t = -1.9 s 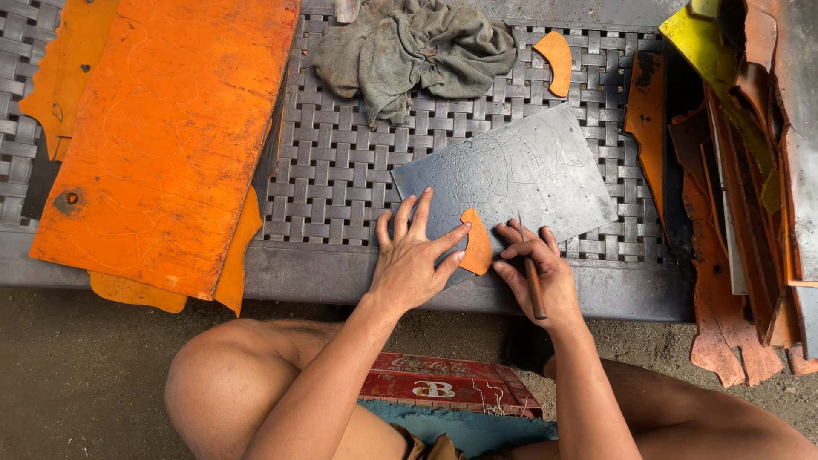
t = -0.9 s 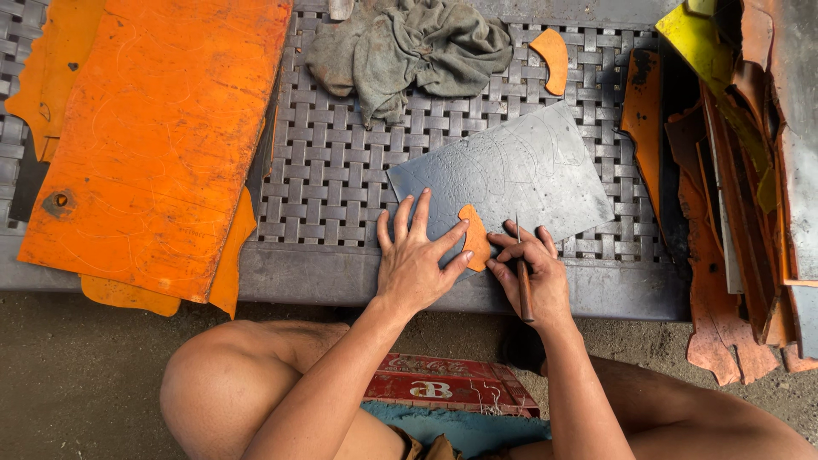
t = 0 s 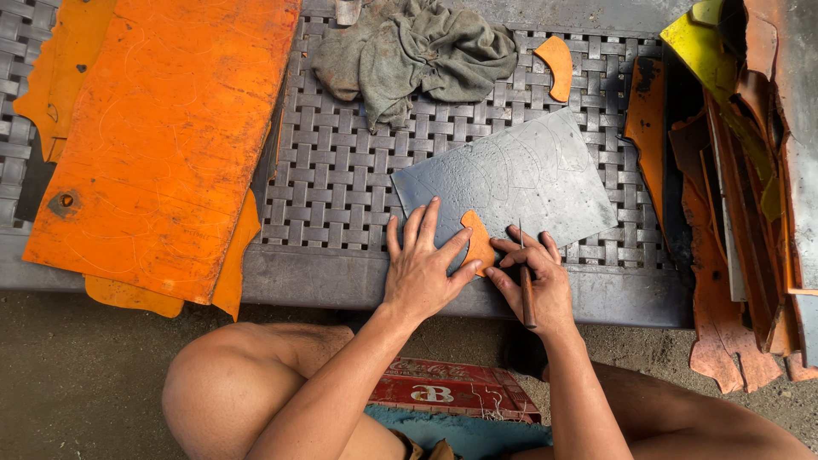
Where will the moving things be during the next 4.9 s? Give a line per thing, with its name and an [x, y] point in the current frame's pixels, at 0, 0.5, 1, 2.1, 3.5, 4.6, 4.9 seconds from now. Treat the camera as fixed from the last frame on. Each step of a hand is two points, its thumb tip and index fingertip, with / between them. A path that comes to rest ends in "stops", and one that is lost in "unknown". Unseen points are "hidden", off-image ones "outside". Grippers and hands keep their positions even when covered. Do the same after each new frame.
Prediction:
awl with brown wooden handle: [525, 284] [525, 283] [525, 282] [526, 281] [526, 281] [577, 253] [544, 220]
left hand: [476, 264]/[469, 236] [455, 250]/[470, 237] [454, 248]/[470, 237] [471, 275]/[472, 239] [475, 280]/[474, 239] [462, 263]/[471, 232] [471, 264]/[469, 237]
right hand: [486, 274]/[504, 268] [487, 271]/[504, 266] [488, 272]/[504, 266] [490, 271]/[506, 267] [489, 272]/[505, 267] [559, 215]/[534, 217] [514, 193]/[496, 205]

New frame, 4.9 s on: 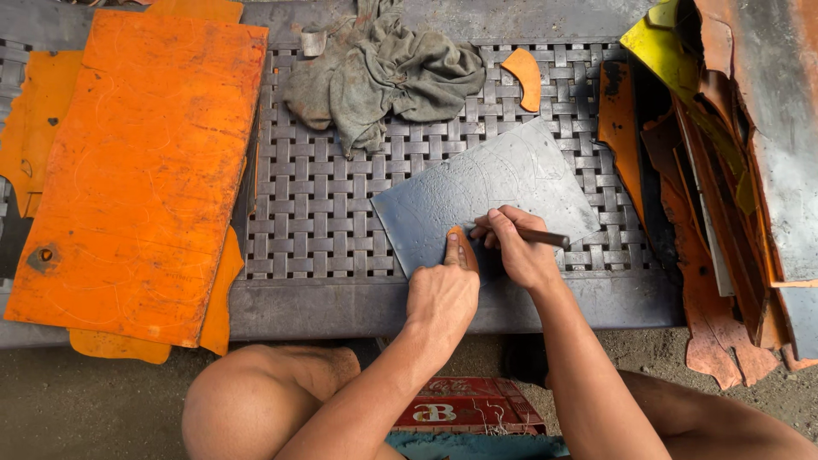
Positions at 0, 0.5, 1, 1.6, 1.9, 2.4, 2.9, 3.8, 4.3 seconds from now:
small curved orange template: [467, 252] [469, 252] [475, 260] [468, 260] [465, 261] [460, 261] [461, 271] [457, 260] [458, 261]
awl with brown wooden handle: [524, 234] [517, 234] [502, 343] [500, 346] [495, 348] [517, 247] [446, 226] [438, 183] [444, 179]
left hand: [456, 283]/[453, 255] [457, 277]/[455, 259] [462, 269]/[450, 273] [460, 273]/[462, 273] [465, 267]/[466, 273] [504, 283]/[496, 275] [500, 286]/[490, 277] [473, 275]/[459, 264] [470, 272]/[457, 265]
right hand: [492, 210]/[476, 222] [483, 217]/[476, 231] [483, 311]/[483, 319] [480, 320]/[470, 312] [476, 322]/[472, 322] [472, 233]/[483, 238] [420, 249]/[444, 259] [411, 201]/[434, 209] [419, 198]/[439, 212]

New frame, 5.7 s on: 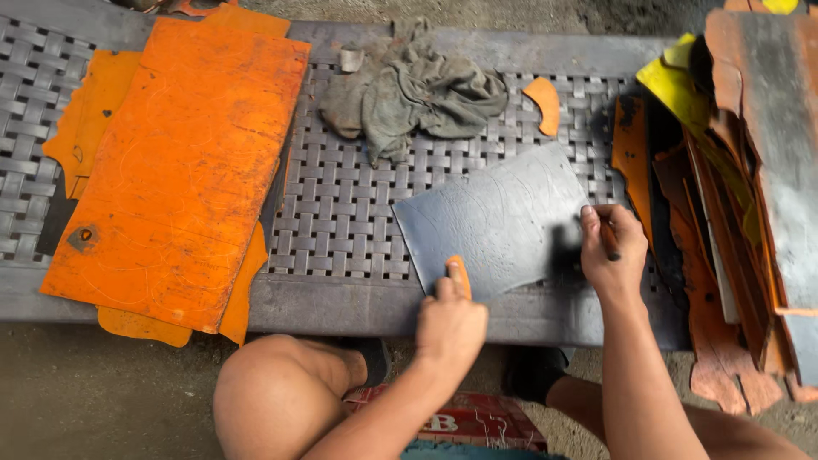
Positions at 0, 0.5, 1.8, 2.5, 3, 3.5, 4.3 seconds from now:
small curved orange template: [461, 277] [416, 309] [481, 268] stops
awl with brown wooden handle: [606, 235] [561, 279] [512, 299] stops
scratched gray rectangular sheet: [492, 222] [474, 244] [473, 235] stops
left hand: [464, 319]/[459, 315] [424, 336]/[394, 306] [478, 292]/[472, 259] [463, 287]/[467, 267] [465, 288]/[467, 270] [462, 281]/[466, 266] [470, 291]/[467, 267]
right hand: [582, 217]/[586, 221] [545, 266]/[559, 256] [486, 293]/[492, 270] stops

